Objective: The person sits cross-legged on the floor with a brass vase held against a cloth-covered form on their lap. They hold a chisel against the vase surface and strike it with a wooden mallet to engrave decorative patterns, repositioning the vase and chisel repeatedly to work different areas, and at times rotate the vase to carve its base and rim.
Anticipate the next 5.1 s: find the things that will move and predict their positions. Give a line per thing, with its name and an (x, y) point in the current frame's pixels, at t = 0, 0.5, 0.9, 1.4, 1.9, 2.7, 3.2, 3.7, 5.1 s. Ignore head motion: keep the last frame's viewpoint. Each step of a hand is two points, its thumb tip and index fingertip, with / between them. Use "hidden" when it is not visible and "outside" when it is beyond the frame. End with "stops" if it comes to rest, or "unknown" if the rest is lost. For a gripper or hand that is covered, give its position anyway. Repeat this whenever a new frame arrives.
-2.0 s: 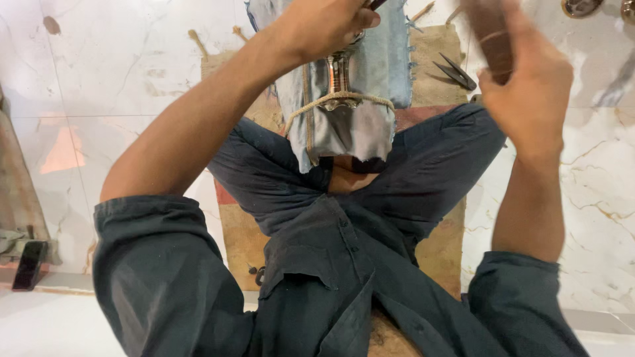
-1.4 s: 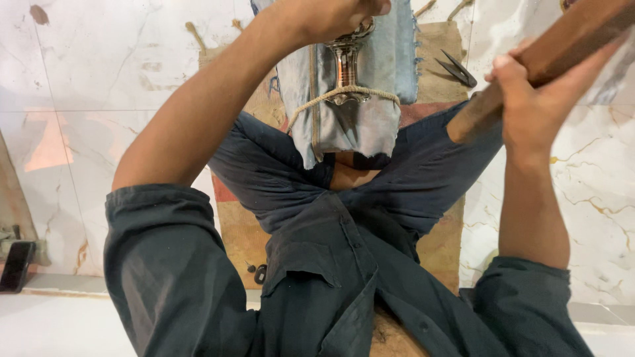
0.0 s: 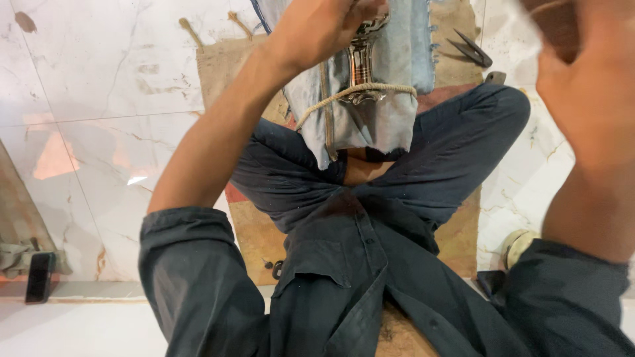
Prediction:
engraved brass vase: (361, 48) (361, 48) (361, 48) (361, 48) (361, 50) (369, 122) (365, 127) (367, 117) (367, 117)
wooden mallet stick: (556, 25) (532, 54) (457, 142) (456, 146) (456, 146) (456, 146) (456, 146) (460, 140) outside
small metal chisel: hidden hidden (232, 101) (274, 45) (344, 94) (312, 68) outside outside outside
left hand: (375, 11)/(377, 1) (255, 11)/outside (247, 96)/(230, 86) (295, 51)/(298, 40) (348, 107)/(339, 97) (334, 61)/(321, 52) (326, 5)/outside outside outside
right hand: (543, 56)/(569, 8) (499, 110)/(552, 61) (442, 166)/(479, 135) (375, 106)/(377, 89) (370, 135)/(363, 130) (386, 204)/(376, 207) (370, 224)/(368, 207) (441, 133)/(473, 91) (535, 24)/outside

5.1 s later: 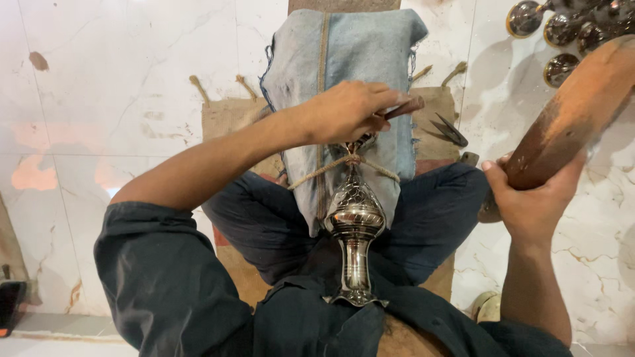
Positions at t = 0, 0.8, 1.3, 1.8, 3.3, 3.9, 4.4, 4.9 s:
engraved brass vase: (354, 213) (354, 213) (354, 213) (354, 213) (354, 213) (354, 213) (365, 219) (367, 217)
wooden mallet stick: (561, 127) (490, 127) (517, 76) (452, 94) (368, 80) (430, 158) (419, 197) (551, 135)
small metal chisel: (397, 110) (373, 110) (365, 106) (340, 103) (317, 117) (318, 115) (380, 90) (392, 112)
left hand: (386, 128)/(408, 99) (372, 128)/(381, 97) (364, 126)/(376, 98) (352, 122)/(352, 102) (334, 126)/(326, 112) (328, 129)/(326, 112) (377, 115)/(386, 85) (382, 131)/(404, 96)
right hand: (493, 163)/(561, 138) (494, 142)/(509, 99) (481, 123)/(490, 83) (476, 122)/(478, 62) (411, 87)/(329, 62) (395, 209)/(409, 150) (392, 241)/(397, 191) (484, 147)/(531, 117)

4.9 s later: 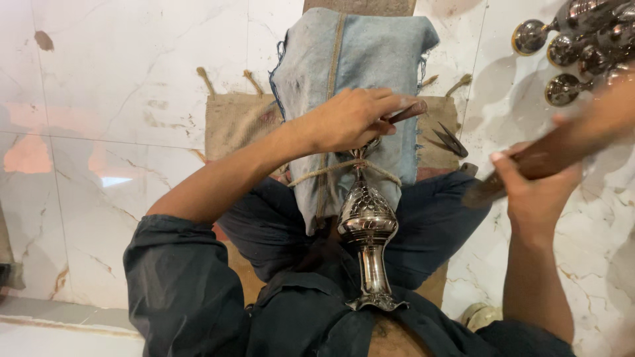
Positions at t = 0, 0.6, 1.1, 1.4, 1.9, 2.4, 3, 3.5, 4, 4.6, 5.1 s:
wooden mallet stick: (556, 147) (528, 92) (514, 91) (461, 110) (542, 86) (433, 87) (425, 69) (387, 105) (374, 103) (422, 159) (408, 206)
small metal chisel: (403, 114) (385, 121) (385, 114) (366, 122) (364, 112) (345, 116) (335, 118) (318, 134) (313, 140) (323, 119) (389, 117)
left hand: (391, 132)/(416, 99) (381, 138)/(393, 112) (377, 133)/(395, 102) (370, 136)/(375, 113) (364, 131)/(373, 104) (353, 133)/(349, 110) (347, 132)/(342, 116) (341, 130)/(331, 118) (335, 133)/(327, 126) (332, 131)/(331, 110) (374, 125)/(390, 106)
right hand: (491, 154)/(538, 129) (499, 128)/(520, 93) (493, 125)/(513, 93) (489, 123)/(492, 71) (476, 109)/(503, 54) (458, 102)/(448, 53) (463, 118)/(431, 64) (430, 123)/(362, 79) (383, 105)/(310, 77) (398, 205)/(408, 146) (392, 245)/(389, 191)

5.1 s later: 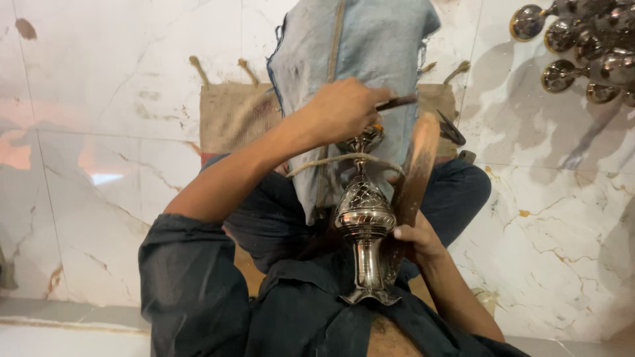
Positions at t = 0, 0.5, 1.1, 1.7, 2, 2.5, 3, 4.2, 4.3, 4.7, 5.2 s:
wooden mallet stick: (412, 193) (523, 154) (550, 94) (551, 108) (466, 84) (541, 65) (423, 91) (421, 99) (439, 107) (405, 190) (442, 172)
small metal chisel: (393, 103) (405, 102) (392, 107) (390, 101) (372, 103) (358, 98) (340, 113) (300, 114) (303, 110) (385, 118) (403, 109)
left hand: (378, 111)/(394, 91) (395, 122)/(417, 88) (386, 126)/(405, 94) (380, 121)/(397, 92) (373, 123)/(382, 93) (367, 118)/(369, 91) (356, 125)/(351, 104) (327, 116)/(317, 101) (325, 118)/(320, 98) (368, 131)/(388, 109) (398, 127)/(415, 90)
right hand: (397, 232)/(392, 179) (458, 170)/(523, 141) (493, 135)/(520, 84) (495, 133)/(558, 81) (488, 114)/(498, 62) (474, 110)/(530, 43) (475, 109)/(419, 71) (460, 125)/(419, 85) (437, 157)/(442, 118) (397, 217)/(386, 187) (416, 194)/(435, 162)

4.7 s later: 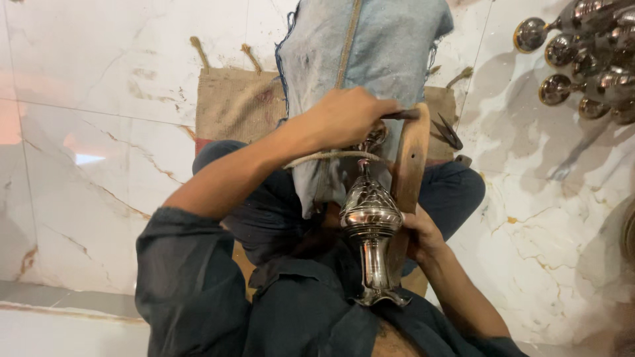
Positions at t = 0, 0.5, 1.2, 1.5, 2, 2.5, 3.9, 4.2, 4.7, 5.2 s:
wooden mallet stick: (408, 188) (446, 173) (491, 127) (504, 123) (542, 104) (493, 105) (454, 71) (425, 93) (412, 85) (386, 99)
small metal chisel: (397, 114) (417, 105) (417, 116) (408, 119) (406, 113) (387, 105) (356, 109) (342, 121) (339, 118) (327, 137)
left hand: (379, 126)/(401, 104) (410, 123)/(430, 88) (404, 134)/(427, 108) (396, 135)/(419, 104) (394, 132)/(415, 106) (388, 128)/(400, 96) (365, 128)/(365, 108) (360, 130)/(353, 115) (352, 130)/(350, 112) (350, 137)/(340, 128)
right hand: (399, 215)/(388, 184) (419, 193)/(439, 163) (492, 152)/(515, 133) (507, 147)/(517, 120) (500, 142)/(510, 112) (521, 142)/(527, 101) (493, 121)/(455, 76) (463, 119)/(411, 76) (450, 104)/(426, 67) (440, 122)/(385, 91)

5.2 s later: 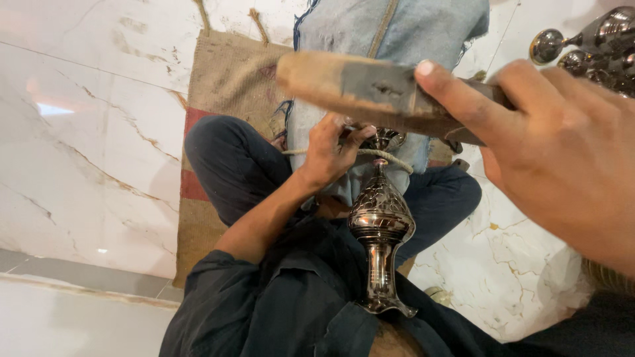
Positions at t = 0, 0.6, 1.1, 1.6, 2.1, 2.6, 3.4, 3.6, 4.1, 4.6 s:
wooden mallet stick: (437, 101) (427, 209) (481, 186) (568, 146) (571, 139) (533, 120) (493, 122) (488, 116) (494, 99) (461, 106)
small metal chisel: (345, 129) (425, 122) (444, 113) (444, 122) (428, 110) (422, 117) (398, 117) (387, 117) (386, 110) (362, 119)
left hand: (370, 132)/(362, 121) (401, 128)/(417, 114) (429, 133)/(460, 102) (422, 140)/(455, 116) (418, 135)/(444, 106) (413, 138)/(434, 111) (400, 139)/(411, 114) (392, 137)/(395, 115) (387, 129)/(398, 108) (377, 132)/(371, 116)
right hand: (492, 136)/(438, 93) (408, 246)/(412, 195) (442, 205)/(493, 173) (508, 167)/(551, 137) (537, 173)/(576, 142) (527, 156)/(571, 102) (526, 148)/(540, 99) (527, 149)/(503, 89) (529, 142)/(547, 91) (510, 137)/(451, 98)

